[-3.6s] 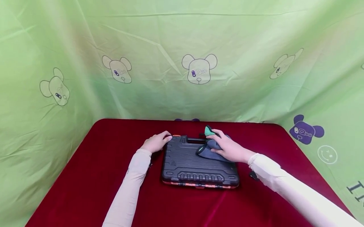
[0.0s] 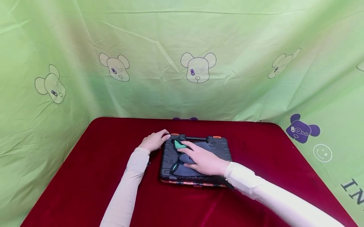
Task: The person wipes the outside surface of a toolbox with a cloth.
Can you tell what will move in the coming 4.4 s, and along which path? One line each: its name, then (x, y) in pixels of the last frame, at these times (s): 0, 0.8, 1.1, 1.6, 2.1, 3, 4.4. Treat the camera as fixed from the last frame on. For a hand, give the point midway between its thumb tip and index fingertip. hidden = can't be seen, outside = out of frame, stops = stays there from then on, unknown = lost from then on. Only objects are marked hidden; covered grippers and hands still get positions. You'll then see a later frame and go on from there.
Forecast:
gray and green cloth: (189, 161) (182, 160) (183, 159) (179, 161) (180, 160) (194, 163) (218, 149)
right hand: (184, 159) (180, 152) (184, 149) (172, 161) (173, 168) (193, 173) (218, 155)

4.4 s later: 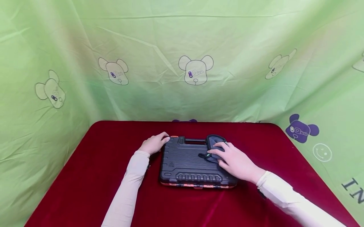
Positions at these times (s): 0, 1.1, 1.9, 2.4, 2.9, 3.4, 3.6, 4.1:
gray and green cloth: (217, 151) (189, 148) (177, 154) (179, 158) (196, 159) (213, 157) (215, 154) (219, 140)
right hand: (218, 156) (188, 155) (175, 162) (178, 167) (195, 169) (212, 166) (214, 161) (215, 143)

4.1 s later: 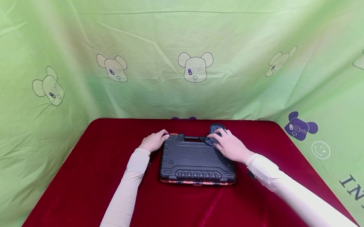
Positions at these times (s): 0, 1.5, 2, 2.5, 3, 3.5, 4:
gray and green cloth: (218, 138) (224, 163) (209, 162) (192, 163) (182, 159) (179, 147) (177, 139)
right hand: (215, 141) (223, 173) (208, 174) (190, 174) (180, 168) (177, 155) (175, 146)

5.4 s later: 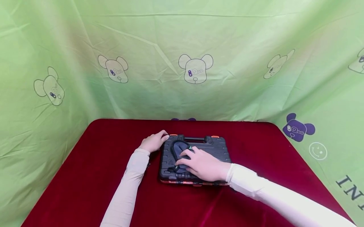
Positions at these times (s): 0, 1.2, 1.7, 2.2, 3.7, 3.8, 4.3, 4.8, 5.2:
gray and green cloth: (184, 158) (191, 157) (215, 140) (252, 149) (250, 155) stops
left hand: (172, 136) (172, 136) (172, 136) (172, 136) (199, 134) (200, 137) (199, 141) (199, 140) (201, 135)
right hand: (184, 168) (192, 165) (214, 147) (250, 150) (246, 158) stops

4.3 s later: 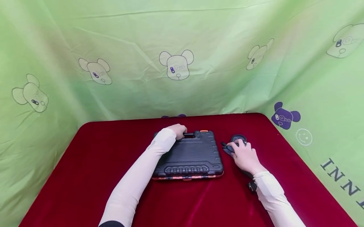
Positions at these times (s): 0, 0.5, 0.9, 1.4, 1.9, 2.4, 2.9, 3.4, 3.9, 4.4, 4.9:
black and orange toolbox: (186, 155) (186, 155) (186, 155) (186, 158) (187, 162) (187, 158) (179, 139) (178, 136) (179, 133) (180, 134) (182, 140)
left hand: (187, 137) (188, 136) (187, 131) (190, 131) (188, 137) (187, 139) (182, 121) (182, 119) (182, 117) (185, 120) (184, 132)

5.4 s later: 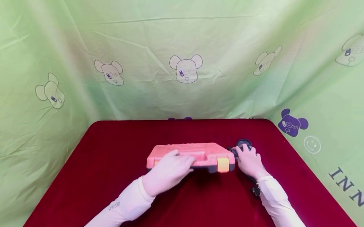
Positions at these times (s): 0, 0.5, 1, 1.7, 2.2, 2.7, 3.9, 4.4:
black and orange toolbox: (191, 158) (189, 173) (189, 170) (189, 162) stops
gray and green cloth: (243, 151) (243, 152) (243, 151) (243, 151) (243, 151) (243, 151) (244, 143) (219, 135)
left hand: (195, 169) (189, 199) (192, 196) (192, 183) (191, 173) (163, 133) (165, 136) (165, 136)
right hand: (240, 155) (240, 155) (240, 154) (240, 154) (239, 154) (240, 154) (242, 143) (217, 139)

